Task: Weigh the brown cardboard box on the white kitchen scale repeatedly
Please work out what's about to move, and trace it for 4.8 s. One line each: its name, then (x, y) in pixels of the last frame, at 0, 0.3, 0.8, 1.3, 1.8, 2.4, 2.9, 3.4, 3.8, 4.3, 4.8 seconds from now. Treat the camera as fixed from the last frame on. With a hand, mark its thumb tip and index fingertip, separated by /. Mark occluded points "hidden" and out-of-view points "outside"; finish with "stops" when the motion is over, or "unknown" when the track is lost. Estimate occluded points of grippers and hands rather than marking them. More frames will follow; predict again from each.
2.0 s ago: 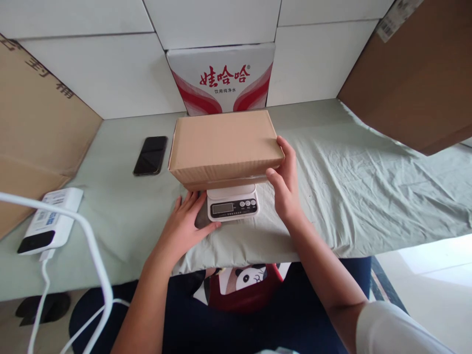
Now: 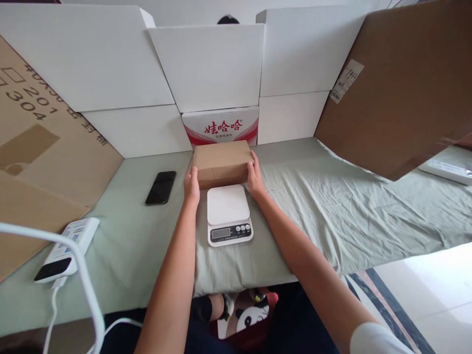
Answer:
brown cardboard box: (223, 163) (222, 163) (222, 164) (222, 163) (221, 171) (221, 182) (222, 184) (220, 188) (220, 189) (220, 188) (220, 154)
left hand: (193, 165)/(200, 164) (188, 165)/(196, 160) (193, 164)/(194, 157) (192, 163)/(192, 156) (175, 190)/(174, 169) (179, 201)/(181, 182) (179, 201)/(182, 182) (175, 209)/(181, 190) (176, 209)/(181, 189) (170, 209)/(183, 193) unknown
right hand: (251, 160)/(251, 151) (251, 159)/(253, 148) (250, 157)/(250, 148) (251, 156)/(250, 148) (262, 171)/(260, 153) (261, 183)/(259, 166) (261, 184)/(259, 167) (261, 188)/(258, 172) (259, 189)/(258, 174) (261, 184)/(260, 170) (252, 151)/(254, 138)

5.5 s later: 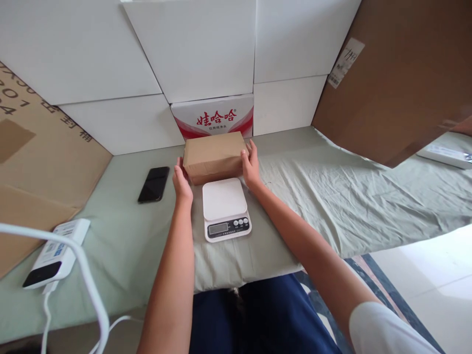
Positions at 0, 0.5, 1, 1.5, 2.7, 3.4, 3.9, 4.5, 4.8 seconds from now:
brown cardboard box: (215, 157) (215, 157) (212, 153) (220, 172) (216, 178) (212, 161) (213, 157) stops
left hand: (172, 166)/(182, 156) (182, 164)/(189, 155) (180, 162)/(187, 155) (181, 202)/(179, 180) (181, 203)/(179, 182) (172, 190)/(166, 164) (178, 169)/(181, 158) (183, 169)/(185, 160) (182, 169)/(180, 160)
right hand: (243, 149)/(249, 140) (244, 149)/(245, 141) (243, 147)/(243, 138) (263, 175)/(261, 156) (255, 183)/(257, 161) (256, 166)/(260, 138) (243, 155)/(241, 143) (243, 156)/(244, 142) (244, 157)/(249, 141)

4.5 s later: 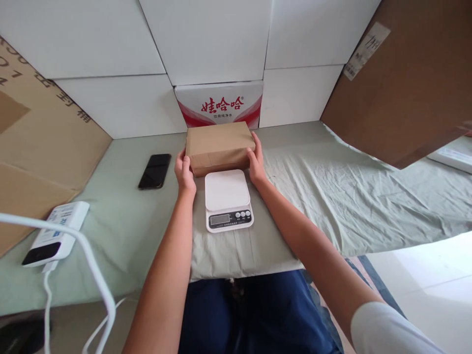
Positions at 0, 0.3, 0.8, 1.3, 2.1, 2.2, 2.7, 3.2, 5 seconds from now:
brown cardboard box: (219, 148) (220, 148) (220, 147) (217, 143) (224, 162) (224, 163) (223, 164) (223, 164) (214, 137)
left hand: (186, 157)/(188, 148) (184, 156)/(183, 148) (188, 156)/(189, 148) (188, 156)/(186, 146) (195, 193)/(190, 174) (196, 190)/(191, 173) (195, 186)/(188, 169) (173, 188)/(165, 167) unknown
right hand: (249, 147)/(251, 132) (250, 148)/(256, 132) (244, 150)/(252, 134) (242, 155)/(253, 132) (258, 183)/(272, 155) (256, 181)/(269, 153) (254, 180)/(267, 153) (285, 162)/(292, 144) (244, 144)/(248, 129)

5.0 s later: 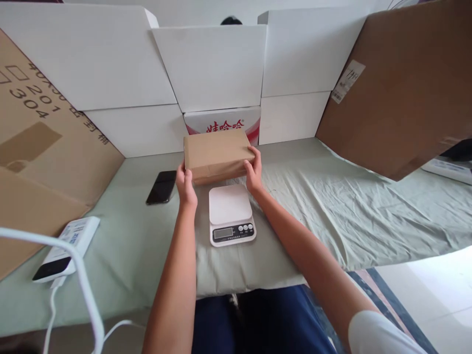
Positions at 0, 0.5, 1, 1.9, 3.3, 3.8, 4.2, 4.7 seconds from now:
brown cardboard box: (218, 155) (221, 162) (222, 163) (222, 162) (220, 161) (226, 185) stops
right hand: (245, 161)/(248, 148) (247, 162)/(247, 152) (248, 162)/(252, 149) (244, 163)/(249, 149) (249, 181)/(261, 153) (258, 205)/(270, 175) (258, 202)/(268, 174) (283, 195)/(292, 165)

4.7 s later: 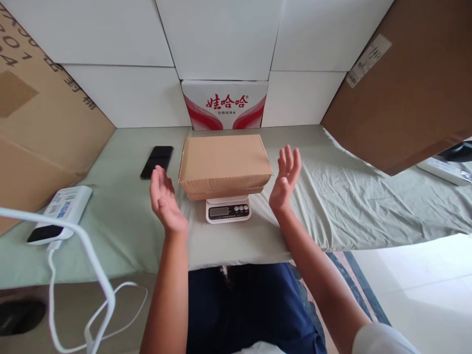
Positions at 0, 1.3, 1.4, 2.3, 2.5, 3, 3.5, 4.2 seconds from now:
brown cardboard box: (225, 166) (226, 166) (224, 166) (223, 143) stops
left hand: (162, 200)/(159, 170) (179, 194)/(189, 175) (181, 195)/(191, 178) (188, 152)/(193, 147) (185, 151)/(193, 145) stops
right hand: (282, 179)/(295, 149) (260, 183)/(270, 157) (259, 185)/(268, 158) (247, 149)/(254, 136) (249, 148)/(255, 136) stops

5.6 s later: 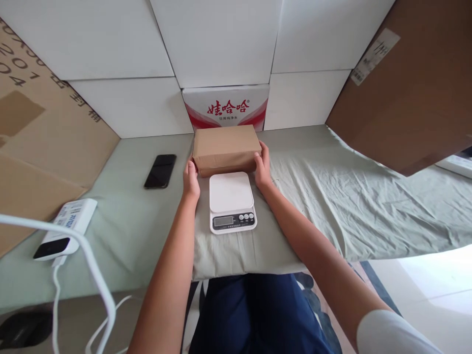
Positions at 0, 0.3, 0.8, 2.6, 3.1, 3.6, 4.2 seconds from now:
brown cardboard box: (226, 150) (227, 150) (227, 150) (226, 143) (229, 174) stops
left hand: (188, 162)/(197, 151) (187, 163)/(193, 151) (191, 161)/(198, 154) (189, 162)/(197, 154) (181, 221)/(193, 193) (183, 225)/(192, 192) (183, 226)/(192, 191)
right hand: (256, 152)/(257, 142) (255, 152)/(257, 142) (255, 152)/(257, 142) (253, 157)/(263, 134) (262, 200)/(277, 167) (263, 195)/(274, 163) (263, 194)/(273, 163)

